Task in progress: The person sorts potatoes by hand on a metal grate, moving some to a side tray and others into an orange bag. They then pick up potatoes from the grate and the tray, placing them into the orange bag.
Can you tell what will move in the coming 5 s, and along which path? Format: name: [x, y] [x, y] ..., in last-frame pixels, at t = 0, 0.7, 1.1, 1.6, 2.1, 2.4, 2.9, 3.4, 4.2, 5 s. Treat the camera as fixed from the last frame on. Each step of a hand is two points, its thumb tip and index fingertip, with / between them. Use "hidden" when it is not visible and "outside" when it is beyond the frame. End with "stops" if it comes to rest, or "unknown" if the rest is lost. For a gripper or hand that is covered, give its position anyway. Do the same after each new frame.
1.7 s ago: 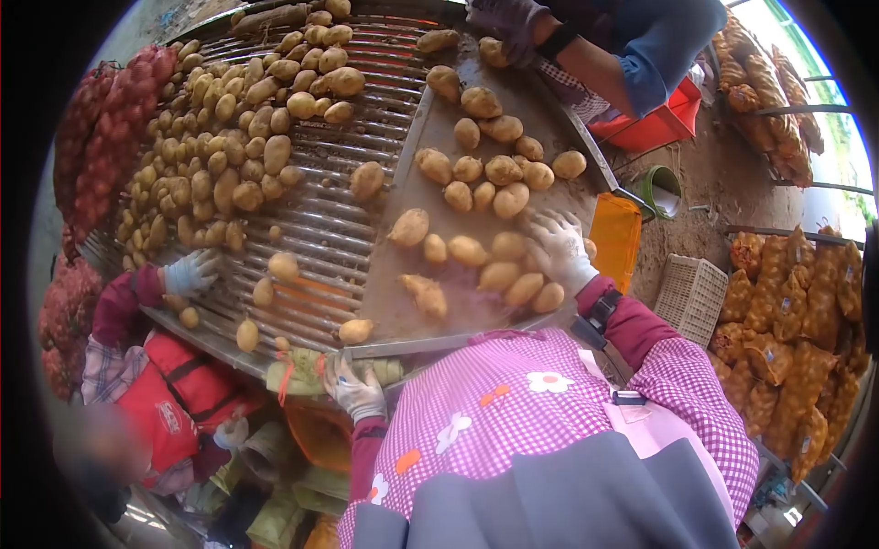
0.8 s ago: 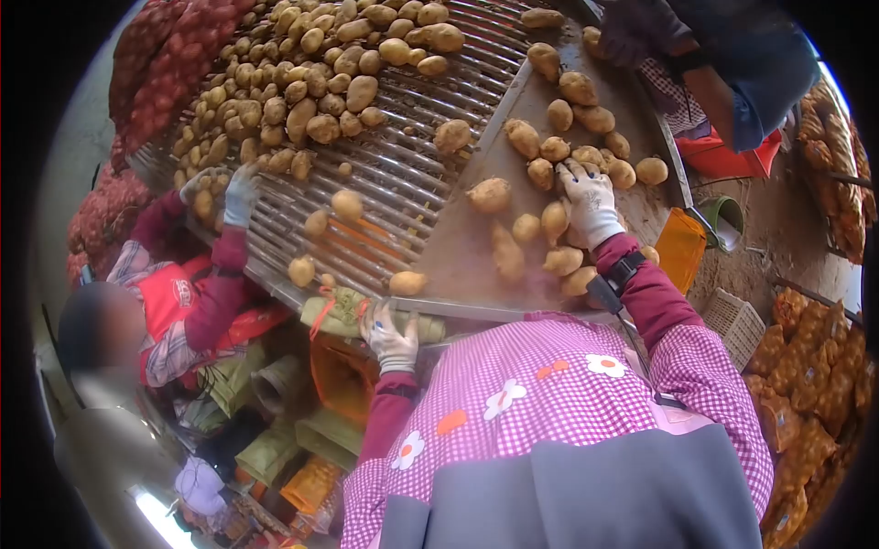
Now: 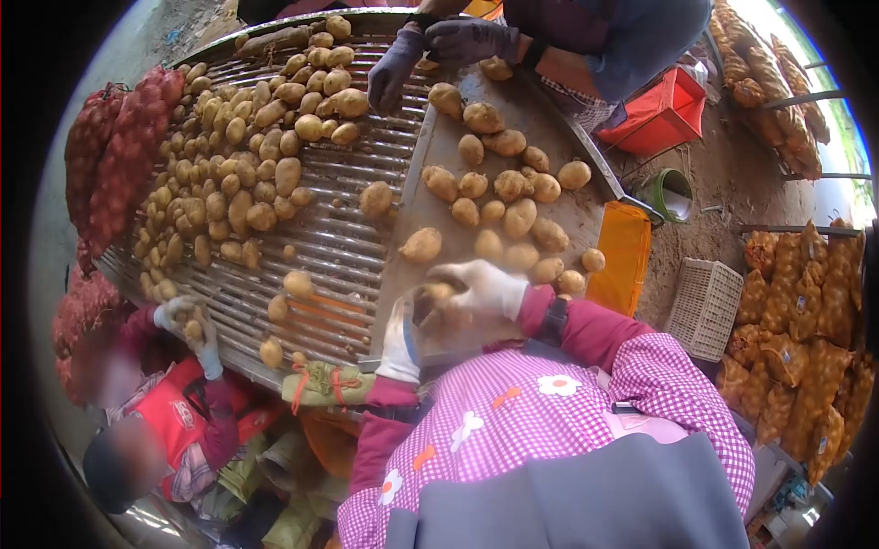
round yellow potato: [437, 292] [425, 350] [393, 371] [394, 373] [406, 361] [406, 349] [412, 348] [384, 342] [357, 497] hidden
oval yellow potato: [398, 316] [394, 327] [392, 335] [393, 336] [397, 327] [398, 314] [402, 312] [374, 339] [346, 459] hidden
long tapered potato: [439, 306] [439, 306] [439, 306] [428, 320] [453, 284] [464, 267] stops
left hand: [398, 298]/[421, 293] [422, 311]/[435, 298] [367, 327]/[401, 318] [364, 326]/[405, 323] [373, 322]/[400, 307] [352, 320]/[399, 299] [357, 318]/[403, 296] [346, 339]/[379, 317] [347, 467]/[345, 449] [438, 533]/[440, 526]
right hand: [444, 306]/[435, 278] [466, 233]/[466, 215] [422, 223]/[423, 185] [439, 303]/[411, 275] [442, 307]/[418, 291] [522, 259]/[532, 220] [489, 239]/[490, 207] [411, 346]/[393, 327] [354, 401]/[333, 385] [369, 398]/[336, 385]

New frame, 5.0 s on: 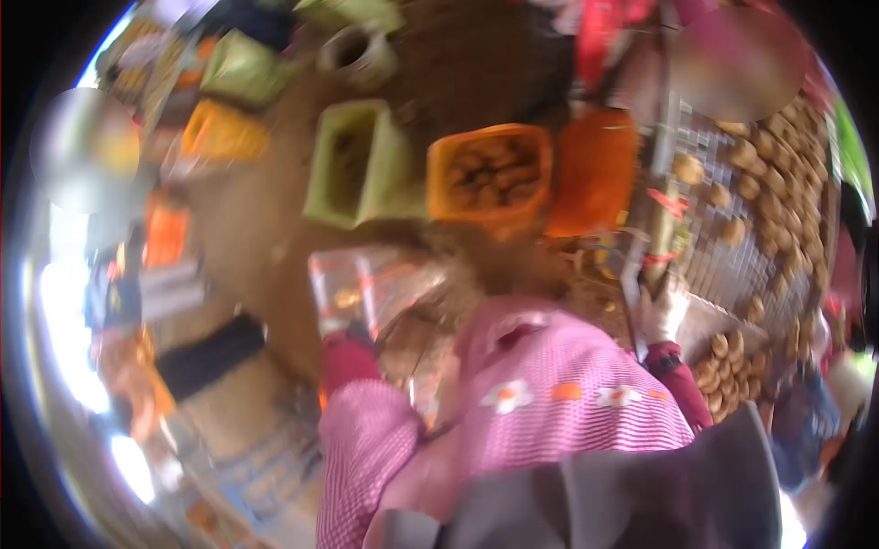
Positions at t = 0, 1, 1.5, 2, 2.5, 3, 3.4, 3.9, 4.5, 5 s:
pear-shaped potato with a knob: hidden hidden hidden hidden hidden [719, 430] [714, 426] [716, 416] [719, 405] [737, 397]
left hand: [326, 295]/[333, 293] [661, 265]/[672, 240] [654, 257]/[669, 232] [662, 264]/[677, 240] [662, 264]/[676, 239] [665, 267]/[680, 243] [672, 265]/[684, 237] [709, 410]/[720, 397] [707, 404]/[705, 381] [717, 369]/[709, 356]
right hand: [646, 287]/[674, 261] [701, 396]/[722, 393] [740, 397]/[749, 405] [740, 387]/[752, 386] [714, 408]/[723, 403] [714, 423]/[720, 425] [715, 422]/[720, 425] [715, 432]/[725, 412] [730, 419]/[731, 401] [732, 396]/[745, 388]

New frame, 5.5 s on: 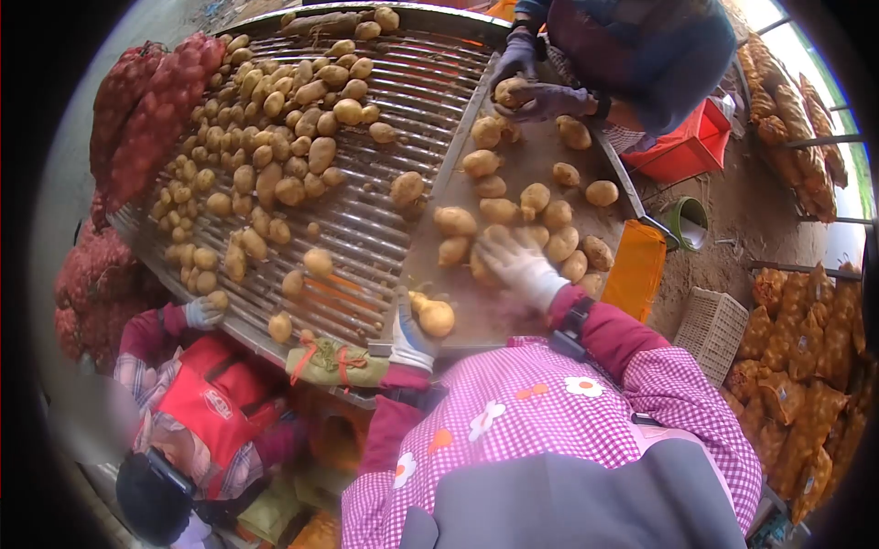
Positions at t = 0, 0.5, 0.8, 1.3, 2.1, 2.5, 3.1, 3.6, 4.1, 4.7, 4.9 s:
pear-shaped potato with a knob: [434, 317] [427, 317] [444, 309] [435, 311] [445, 308] [465, 287] stops
long tapered potato: [485, 263] [485, 263] [485, 263] [498, 241] [502, 250] [503, 275] [503, 275] [503, 275] [503, 275] hidden hidden
pale oval potato: [317, 262] [317, 262] [317, 262] [317, 262] [317, 262] [317, 262] [317, 262] [317, 262] [317, 262] [317, 262] [387, 280]
left hand: [396, 290]/[426, 283] [425, 298]/[406, 289] [446, 294]/[427, 280] [430, 288]/[422, 283] [438, 294]/[428, 283] [438, 297]/[427, 282] [390, 335]/[375, 328] [391, 333]/[377, 326] [391, 333]/[378, 326] [394, 326]/[369, 315] [408, 285]/[373, 264]
right hand: [498, 281]/[479, 248] [565, 230]/[571, 208] [514, 238]/[521, 202] [510, 244]/[497, 231] [513, 246]/[493, 241] [545, 229]/[558, 200] [569, 209]/[589, 182] [473, 192]/[477, 156] [542, 223]/[549, 200] [514, 305]/[503, 273] [523, 281]/[532, 248]

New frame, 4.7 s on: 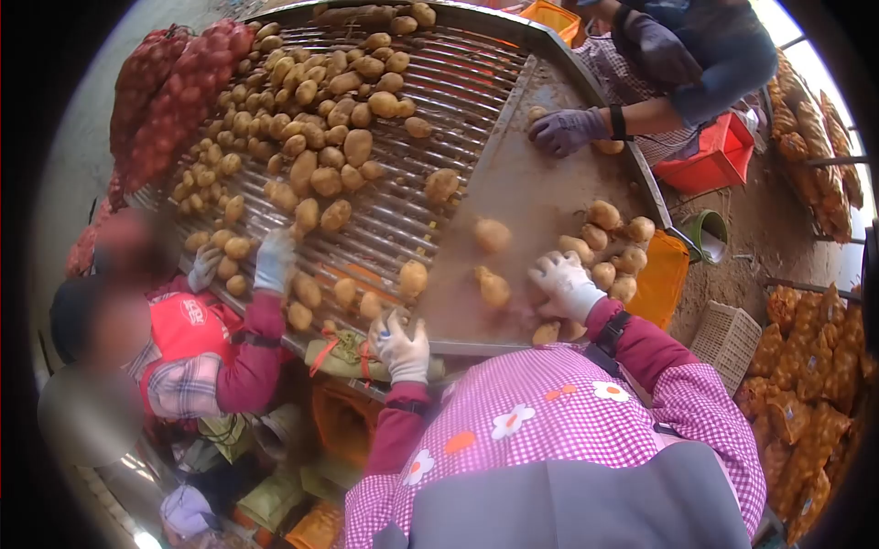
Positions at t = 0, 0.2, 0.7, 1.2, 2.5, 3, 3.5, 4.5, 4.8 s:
large knobby potato: hidden hidden hidden hidden [371, 253] [371, 253] [382, 242] [389, 334] [383, 355]
pale oval potato: [412, 279] [412, 278] [497, 290] [497, 290] [497, 290] hidden hidden hidden hidden
left hand: [421, 322]/[397, 309] [438, 282]/[404, 258] [351, 224]/[315, 216] [392, 226]/[372, 224] [373, 318]/[362, 296] [410, 280]/[418, 277] [392, 253]/[359, 238] [371, 348]/[417, 302] [370, 361]/[403, 324]
right hand: [543, 307]/[534, 275] [553, 284]/[564, 252] [553, 278]/[562, 249] [554, 275]/[562, 247] [555, 286]/[559, 248] [558, 285]/[559, 256] [598, 225]/[556, 231] [506, 253]/[493, 247] [466, 274]/[466, 254]

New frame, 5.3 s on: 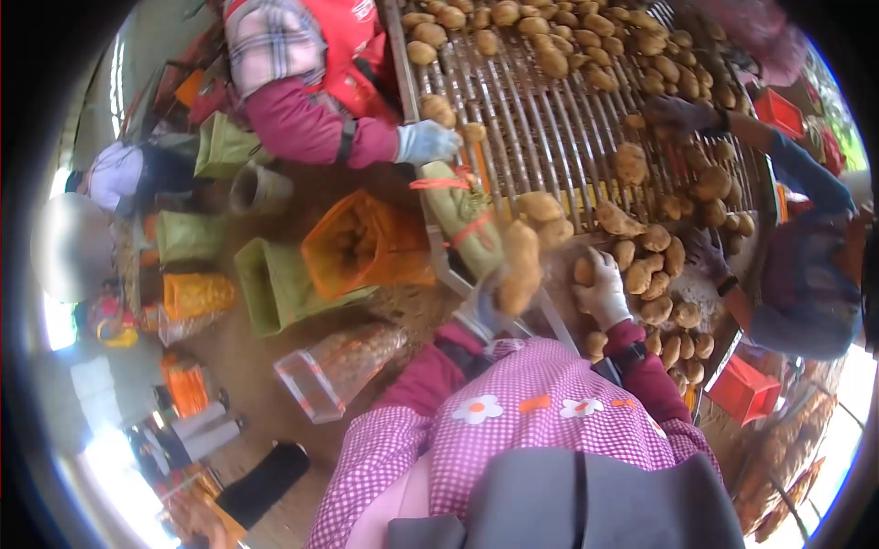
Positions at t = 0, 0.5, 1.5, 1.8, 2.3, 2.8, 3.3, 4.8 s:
large knobby potato: [518, 268] [485, 262] [345, 268] hidden hidden hidden hidden hidden
plump smooth potato: [584, 270] [583, 292] [580, 281] [570, 283] [565, 286] [564, 301] [562, 298] [591, 310]
left hand: [495, 267]/[525, 257] [450, 259]/[509, 244] [337, 263]/[347, 265] [432, 256]/[429, 244] [565, 269]/[567, 264] [564, 302]/[567, 273] [550, 269]/[565, 283] [595, 296]/[592, 282]
right hand: [577, 282]/[586, 247] [580, 248]/[563, 239] [587, 298]/[576, 286] [574, 303]/[574, 276] [579, 309]/[582, 294] [585, 313]/[574, 325] [593, 316]/[595, 288] [628, 301]/[616, 293]

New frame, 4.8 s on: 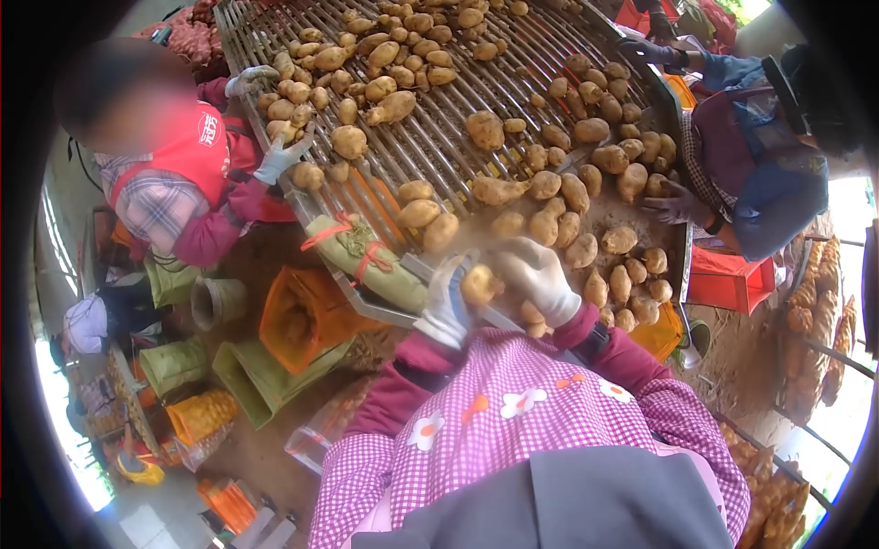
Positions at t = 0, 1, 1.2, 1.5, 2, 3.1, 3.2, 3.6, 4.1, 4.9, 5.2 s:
plump smooth potato: [478, 285] [401, 300] [380, 301] [375, 300] [307, 296] [340, 307] [326, 310] [305, 328] [274, 321] hidden hidden
left hand: [482, 270]/[477, 259] [378, 307]/[392, 293] [322, 325]/[328, 318] [303, 339]/[309, 338] [296, 336]/[303, 335] [315, 308]/[317, 302] [306, 301]/[314, 300] [283, 316]/[300, 311] [277, 318]/[274, 314] [300, 329]/[289, 325] [295, 336]/[284, 329]
right hand: [503, 260]/[494, 258] [399, 310]/[394, 284] [376, 302]/[378, 278] [367, 292]/[369, 287] [302, 310]/[300, 278] [330, 304]/[331, 292] [314, 309]/[317, 295] [310, 325]/[303, 283] [361, 321]/[338, 299] stops

